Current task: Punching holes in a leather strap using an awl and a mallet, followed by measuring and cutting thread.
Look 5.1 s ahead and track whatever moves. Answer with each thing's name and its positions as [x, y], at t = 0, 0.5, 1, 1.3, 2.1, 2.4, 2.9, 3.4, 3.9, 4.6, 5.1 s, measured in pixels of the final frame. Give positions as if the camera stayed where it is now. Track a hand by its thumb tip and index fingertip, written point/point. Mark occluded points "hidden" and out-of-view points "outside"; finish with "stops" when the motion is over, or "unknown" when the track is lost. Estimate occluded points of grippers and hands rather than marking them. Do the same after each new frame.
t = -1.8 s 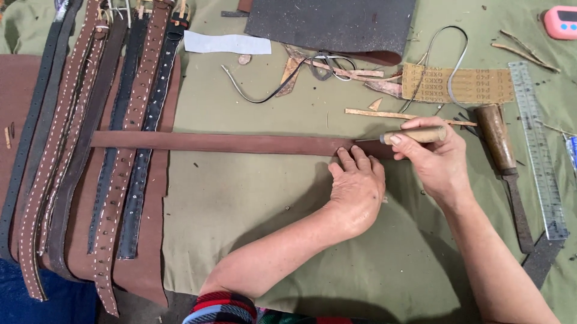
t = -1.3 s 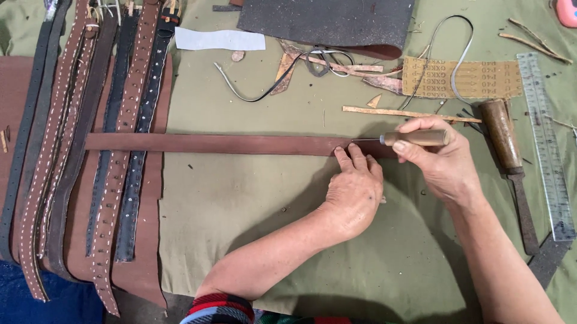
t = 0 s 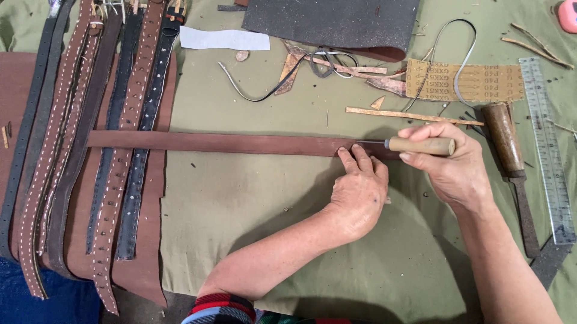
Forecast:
awl with light wooden handle: [417, 145] [420, 137] [437, 131] [425, 134] [418, 136] [418, 136] [417, 136] [416, 137] [414, 135] [402, 138] [392, 125]
left hand: [385, 198]/[370, 158] [385, 197]/[370, 159] [385, 201]/[370, 161] [385, 202]/[370, 162] [386, 202]/[370, 161] [385, 203]/[370, 162] [384, 203]/[370, 163] [385, 203]/[370, 162] [384, 201]/[369, 162] [413, 158]/[415, 117] [400, 137]/[397, 113]
right hand: [402, 157]/[415, 138] [424, 126]/[422, 123] [417, 127]/[424, 119] [407, 129]/[414, 122] [395, 131]/[403, 125] [395, 132]/[404, 125] [393, 132]/[403, 125] [392, 133]/[402, 125] [387, 135]/[400, 124] [379, 145]/[384, 134] [430, 143]/[454, 121]

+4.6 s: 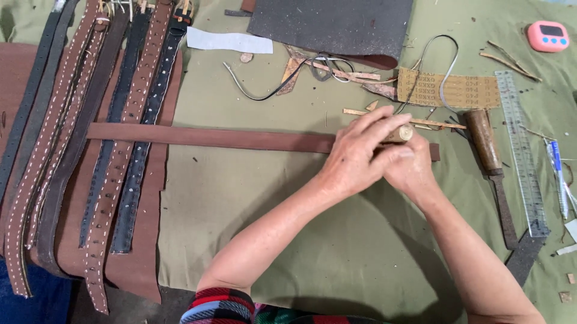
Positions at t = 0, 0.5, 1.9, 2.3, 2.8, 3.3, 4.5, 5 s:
awl with light wooden handle: [395, 136] [386, 124] [380, 123] [375, 123] [373, 119] [382, 128] [405, 127] [381, 166]
chisel with thick brown wooden handle: [491, 164] [491, 164] [415, 120] [407, 127] [483, 152] [485, 158] stops
left hand: [405, 152]/[408, 114] [393, 135]/[391, 113] [384, 132]/[376, 119] [376, 132]/[373, 117] [382, 130]/[375, 112] [372, 138]/[375, 119] [349, 171]/[345, 146] [346, 172]/[344, 147]
right hand: [373, 144]/[378, 135] [419, 144]/[440, 123] [416, 139]/[421, 92] [405, 145]/[416, 100] [473, 158]/[488, 142] [367, 137]/[380, 115] [393, 122]/[395, 121] [366, 164]/[357, 159]

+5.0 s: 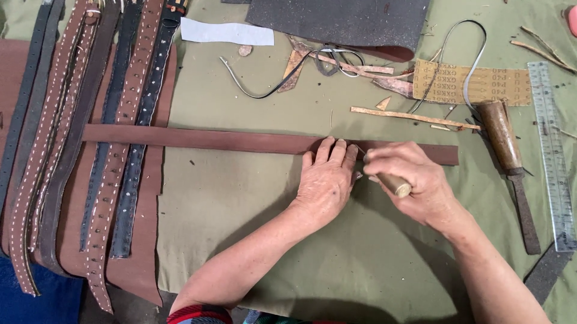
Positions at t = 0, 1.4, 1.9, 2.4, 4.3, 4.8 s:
awl with light wooden handle: [389, 178] [455, 113] [463, 112] [454, 111] [442, 107] [442, 107]
left hand: [352, 178]/[351, 150] [403, 198]/[413, 178] [473, 237]/[508, 226] [463, 242]/[482, 236] [451, 256]/[455, 249] [451, 251]/[455, 248]
right hand: [373, 175]/[364, 170] [465, 104]/[449, 105] [473, 101]/[453, 109] [464, 100]/[447, 108] unknown

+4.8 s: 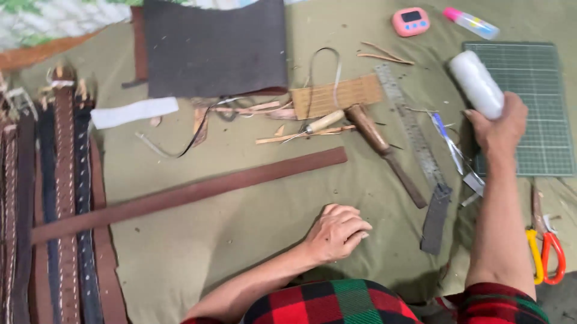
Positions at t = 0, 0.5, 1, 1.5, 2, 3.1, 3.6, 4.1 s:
spool of white thread: [479, 87] [400, 137] [352, 163] [350, 183] [360, 224] [389, 201] [404, 233] [452, 188]
length of white thread: hidden hidden hidden hidden [303, 192] [223, 226] [211, 250] [228, 236]
left hand: [365, 233]/[367, 229] [364, 206]/[347, 167] [366, 206]/[360, 186] [310, 185]/[313, 187] [252, 183]/[259, 202] outside outside outside
right hand: [468, 111]/[501, 98] [420, 162]/[418, 145] [387, 172]/[372, 162] [373, 195]/[376, 173] [366, 236]/[364, 193] [396, 231]/[398, 184] [421, 262]/[403, 217] [459, 211]/[454, 173]

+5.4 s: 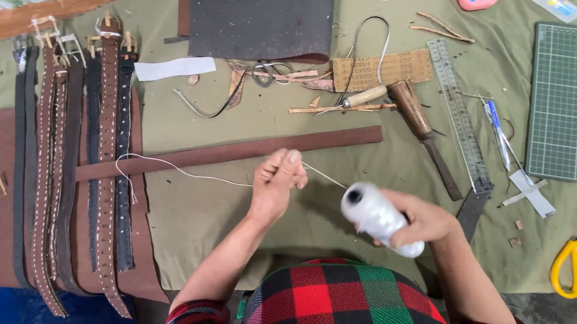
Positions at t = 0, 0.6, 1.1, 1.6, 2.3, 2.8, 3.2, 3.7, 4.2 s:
spool of white thread: [382, 219] [436, 191] [473, 157] [436, 179] [452, 172] [529, 130] [525, 118] stops
scissors with yellow and red handles: [567, 258] [567, 258] [567, 258] [567, 258] [567, 258] [567, 258] [567, 258] [567, 258] outside
length of white thread: [225, 181] [258, 177] [203, 170] [236, 178] [243, 184] [255, 181] [256, 178] [257, 177] [249, 177]
left hand: [293, 151]/[297, 173] [160, 154]/[184, 171] [52, 185]/[85, 193] [172, 154]/[132, 134] [381, 180]/[377, 187] [403, 174]/[400, 178] [410, 161]/[403, 167] [405, 160]/[399, 165] [403, 161]/[399, 165]
right hand: [389, 254]/[355, 210] [437, 217]/[413, 180] [474, 167]/[467, 142] [439, 193]/[419, 163] [456, 174]/[439, 156] [545, 118]/[536, 121] [505, 111]/[533, 113] outside [575, 275]/outside

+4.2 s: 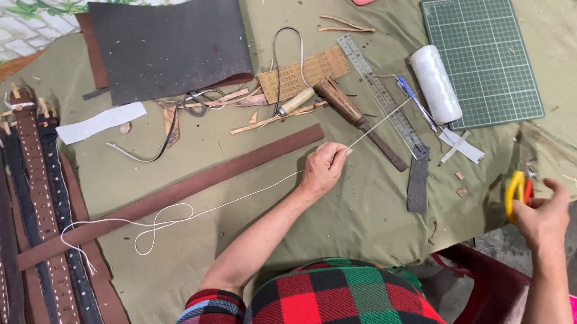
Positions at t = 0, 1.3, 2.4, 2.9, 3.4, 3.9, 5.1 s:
scissors with yellow and red handles: [520, 184] [398, 174] [454, 180] stops
length of white thread: [207, 211] [207, 212] [194, 218] [270, 179] [320, 179] [331, 176] [366, 126]
left hand: [346, 151]/[345, 156] [347, 153]/[346, 156] [340, 160]/[340, 160] [318, 177]/[320, 176] [271, 187]/[272, 183] [281, 189]/[282, 187] [264, 152]/[262, 143]
right hand: [516, 205]/[546, 184] [403, 171]/[381, 173] [350, 178]/[344, 153] [430, 145]/[422, 134] [412, 142]/[405, 109] [369, 166]/[363, 165] [456, 91]/[456, 88]

